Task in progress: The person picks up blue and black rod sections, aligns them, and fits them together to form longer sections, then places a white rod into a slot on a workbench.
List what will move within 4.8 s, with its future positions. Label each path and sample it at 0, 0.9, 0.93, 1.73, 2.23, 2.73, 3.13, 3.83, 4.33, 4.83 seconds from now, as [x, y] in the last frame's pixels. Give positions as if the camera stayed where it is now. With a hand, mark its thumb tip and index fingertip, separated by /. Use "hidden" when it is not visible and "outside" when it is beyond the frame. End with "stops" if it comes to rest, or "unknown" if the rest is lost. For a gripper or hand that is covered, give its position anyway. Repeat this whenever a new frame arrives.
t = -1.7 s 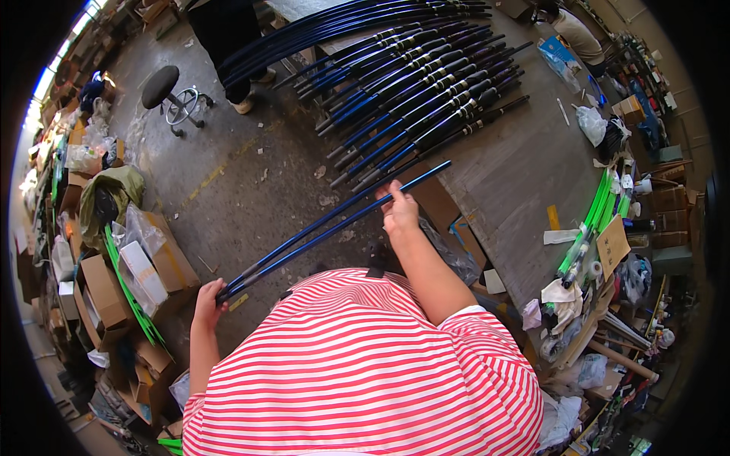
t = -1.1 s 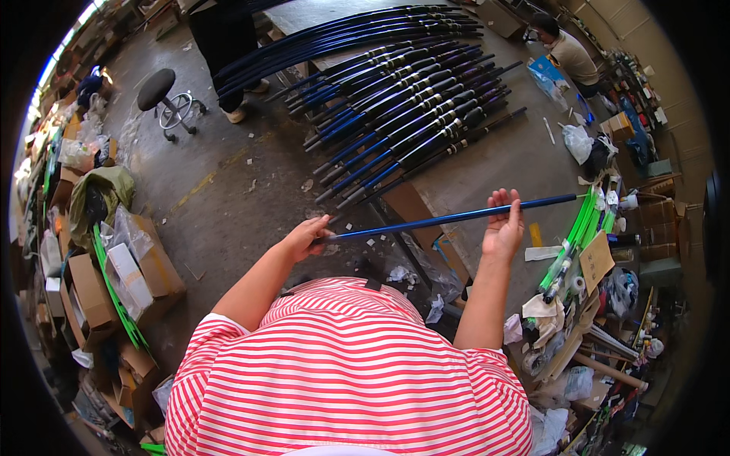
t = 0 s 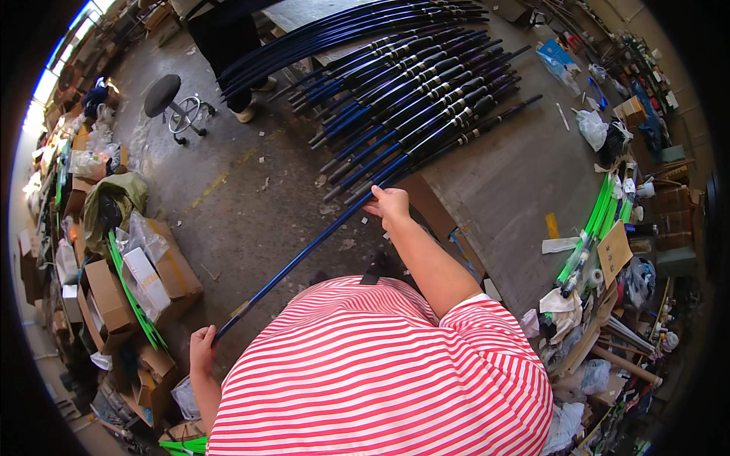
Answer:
blue and black telescopic fishing rod: hidden [431, 156] [432, 156] [437, 144] [487, 150] [379, 223] [285, 208] [390, 65] [523, 111] [520, 138]
blue and black telescopic fishing rod: [459, 141] [468, 137] [470, 136] [478, 141] [441, 165] stops
left hand: [214, 327]/[217, 341] [343, 211]/[352, 220] [344, 208]/[353, 215] [358, 228]/[361, 234] [351, 214]/[362, 227] [234, 228]/[235, 241] [193, 207]/[210, 207] [254, 149]/[286, 116] [344, 203]/[366, 228] [330, 238]/[333, 258]
right hand: [374, 186]/[370, 191] [456, 188]/[452, 191] [456, 186]/[452, 189] [447, 158]/[446, 162] [426, 177]/[426, 172] [556, 192]/[538, 171] [443, 179]/[407, 172] [359, 239]/[365, 243] [363, 219]/[373, 192] [407, 194]/[418, 160]

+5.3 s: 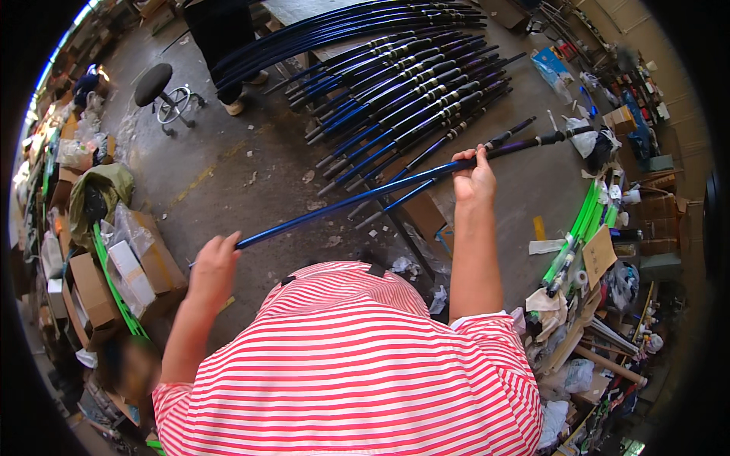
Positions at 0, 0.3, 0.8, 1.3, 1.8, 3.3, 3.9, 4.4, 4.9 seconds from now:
blue and black telescopic fishing rod: [416, 179] [402, 194] [437, 184] [426, 170] [421, 178] stops
blue and black telescopic fishing rod: [439, 177] [439, 177] [439, 177] [439, 177] [501, 151] [275, 218] [70, 288] [75, 331] [187, 265]
left hand: [236, 255]/[235, 241] [297, 262]/[282, 249] [316, 274]/[308, 284] [337, 244]/[328, 242] [391, 237]/[383, 236] [202, 194]/[210, 185] [334, 202]/[368, 228] [337, 230]/[353, 243] [257, 250]/[262, 269]
right hand: [486, 149]/[480, 146] [461, 143]/[454, 155] [481, 136]/[481, 158] [453, 161]/[451, 172] [450, 177]/[454, 189] [434, 185]/[416, 197] [349, 215]/[351, 195] [347, 242]/[355, 205] [491, 162]/[496, 149]

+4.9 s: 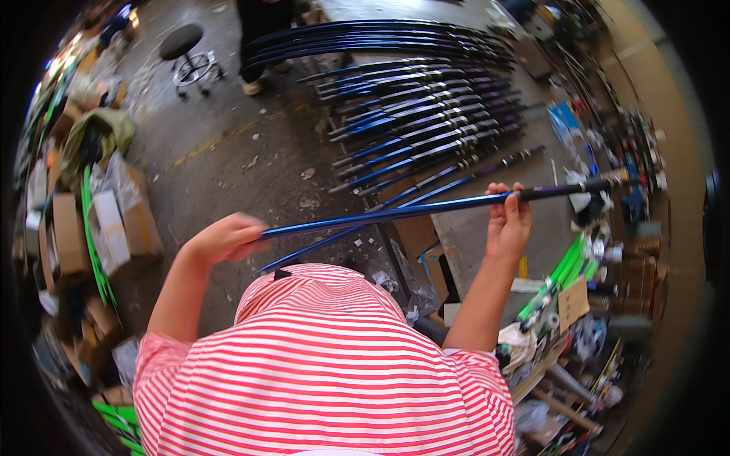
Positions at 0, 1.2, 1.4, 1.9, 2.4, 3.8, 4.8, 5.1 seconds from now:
blue and black telescopic fishing rod: [451, 205] [468, 206] [449, 205] stops
blue and black telescopic fishing rod: [443, 174] [443, 174] [443, 174] [449, 169] [490, 167] [249, 156] [493, 151] [448, 194]
left hand: [266, 231]/[265, 252] [331, 263]/[320, 261] [343, 263]/[333, 257] [374, 215]/[367, 210] [345, 196]/[367, 220] [220, 141]/[231, 111] [352, 216]/[373, 229] [287, 244]/[280, 262]
right hand: [504, 196]/[509, 186] [468, 185]/[466, 190] [453, 190]/[459, 192] [455, 173]/[460, 178] [406, 206]/[404, 192] [355, 244]/[358, 265] [375, 221]/[390, 194] [467, 186]/[477, 174]

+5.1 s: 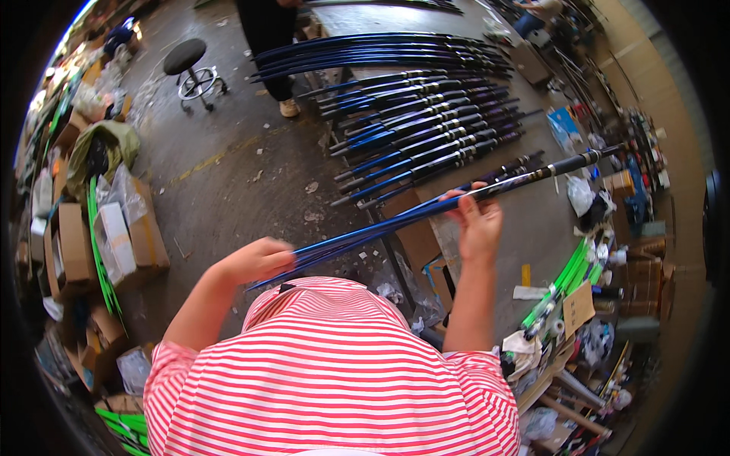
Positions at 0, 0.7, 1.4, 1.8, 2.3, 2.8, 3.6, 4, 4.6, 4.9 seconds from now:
blue and black telescopic fishing rod: [445, 205] [418, 227] [415, 196] [420, 192] hidden hidden hidden hidden hidden hidden
blue and black telescopic fishing rod: hidden hidden [433, 163] [441, 159] [459, 172] [487, 173] [300, 201] [256, 199] [474, 112] [486, 158]
left hand: [290, 256]/[282, 274] [311, 274]/[299, 258] [326, 244]/[311, 247] [325, 241]/[323, 232] [320, 206]/[336, 215] [341, 212]/[353, 231] [236, 193]/[237, 181] [229, 186]/[228, 169] [341, 208]/[373, 221] [347, 222]/[370, 231]
right hand: [463, 196]/[474, 184] [479, 197]/[472, 207] [466, 167]/[458, 169] [426, 154]/[438, 168] [446, 167]/[444, 176] [369, 229]/[376, 213] [438, 213]/[418, 202] [377, 245]/[374, 258] [361, 219]/[360, 213] [387, 216]/[387, 202]

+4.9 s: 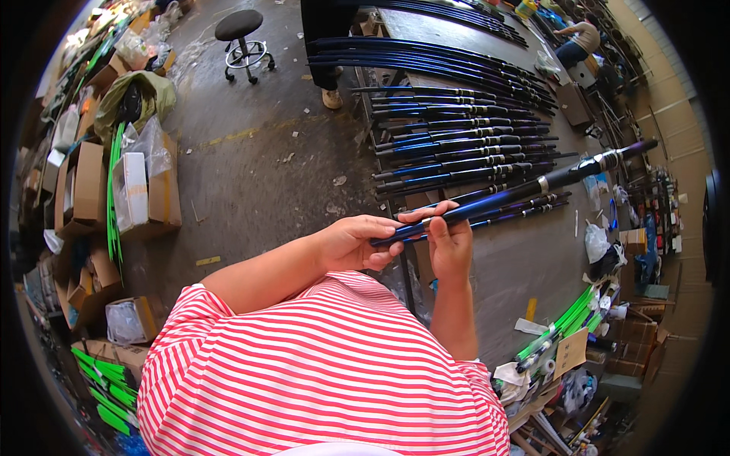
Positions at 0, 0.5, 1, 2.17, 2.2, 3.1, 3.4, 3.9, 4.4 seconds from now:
blue and black telescopic fishing rod: [530, 188] [534, 199] [464, 228] [465, 230] [463, 227] [448, 226] hidden hidden hidden
blue and black telescopic fishing rod: [479, 193] [479, 193] [479, 193] [479, 193] [479, 193] [483, 190] [502, 193] [473, 243] [363, 203]
left hand: [390, 220]/[408, 234] [393, 229]/[391, 254] [264, 238]/[258, 247] [327, 253]/[315, 250] [331, 251]/[319, 247] [401, 214]/[403, 201] [414, 217]/[413, 225] [339, 203]/[334, 221] [290, 171]/[302, 167]
right hand: [430, 222]/[431, 209] [412, 238]/[436, 211] [510, 222]/[514, 218] [505, 213]/[499, 220] [501, 210]/[496, 214] [466, 186]/[467, 196] [482, 194]/[481, 199] [569, 254]/[558, 223] [457, 239]/[438, 223]

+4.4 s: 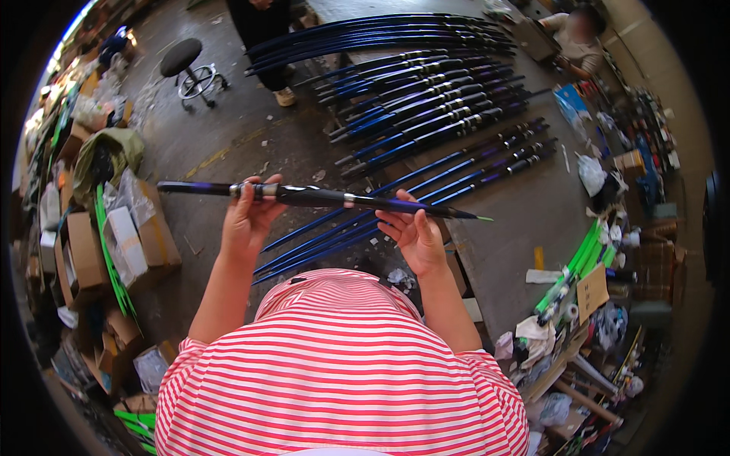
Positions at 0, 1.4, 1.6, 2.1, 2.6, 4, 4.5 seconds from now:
blue and black telescopic fishing rod: [319, 198] [511, 162] [508, 182] [448, 194] [448, 213] [422, 173] hidden
blue and black telescopic fishing rod: [439, 133] [439, 133] [439, 133] [439, 133] [439, 133] [453, 135] [485, 128]
left hand: [245, 187]/[256, 180] [365, 226]/[391, 215] [355, 228]/[372, 239] [249, 252]/[249, 245] [324, 284]/[312, 290] [364, 189]/[356, 186] [320, 187]/[330, 213]
right hand: [431, 208]/[409, 197] [377, 237]/[392, 208] [400, 227]/[421, 197] [501, 176]/[505, 169] [501, 159]/[495, 185] [444, 131]/[448, 144] [464, 173]/[454, 131]

